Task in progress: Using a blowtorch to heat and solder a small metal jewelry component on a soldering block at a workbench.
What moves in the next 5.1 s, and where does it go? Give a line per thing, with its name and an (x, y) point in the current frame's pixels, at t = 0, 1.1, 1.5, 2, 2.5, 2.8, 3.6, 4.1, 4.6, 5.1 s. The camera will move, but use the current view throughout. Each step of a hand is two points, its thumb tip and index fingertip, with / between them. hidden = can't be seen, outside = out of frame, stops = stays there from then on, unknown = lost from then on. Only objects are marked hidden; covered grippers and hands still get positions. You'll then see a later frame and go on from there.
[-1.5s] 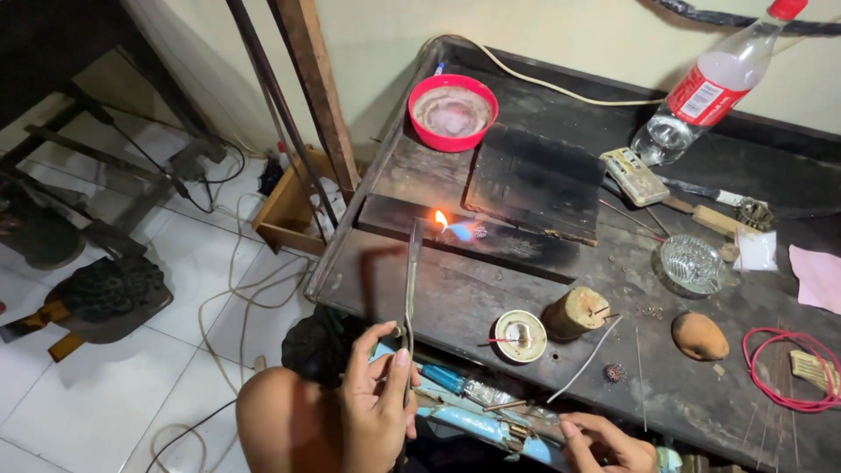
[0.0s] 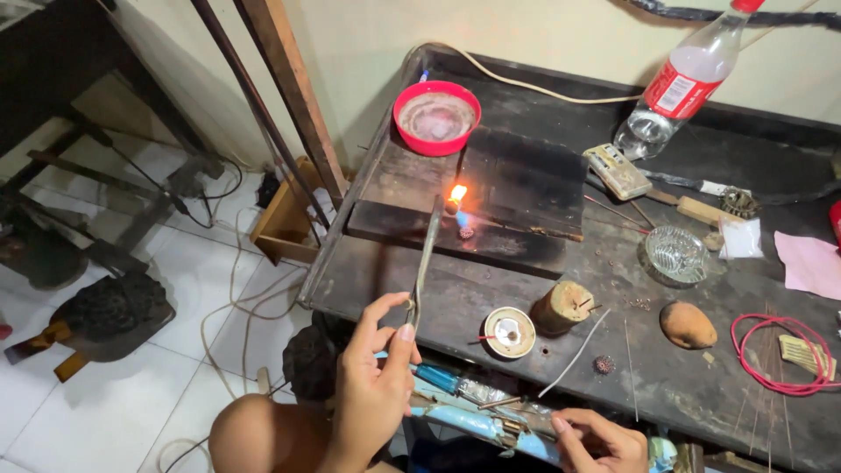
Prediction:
metal blowtorch with bent nozzle: (417, 292) (404, 319) (407, 320) (390, 309) (384, 302) (389, 312) stops
left hand: (407, 327)/(411, 297) (399, 362)/(395, 334) (400, 363)/(399, 336) (384, 352)/(382, 324) (378, 341)/(379, 317) (383, 351)/(383, 325) stops
right hand: (556, 415)/(552, 423) (533, 441)/(543, 424) (528, 444)/(542, 425) (522, 455)/(533, 431) (521, 451)/(533, 430) stops

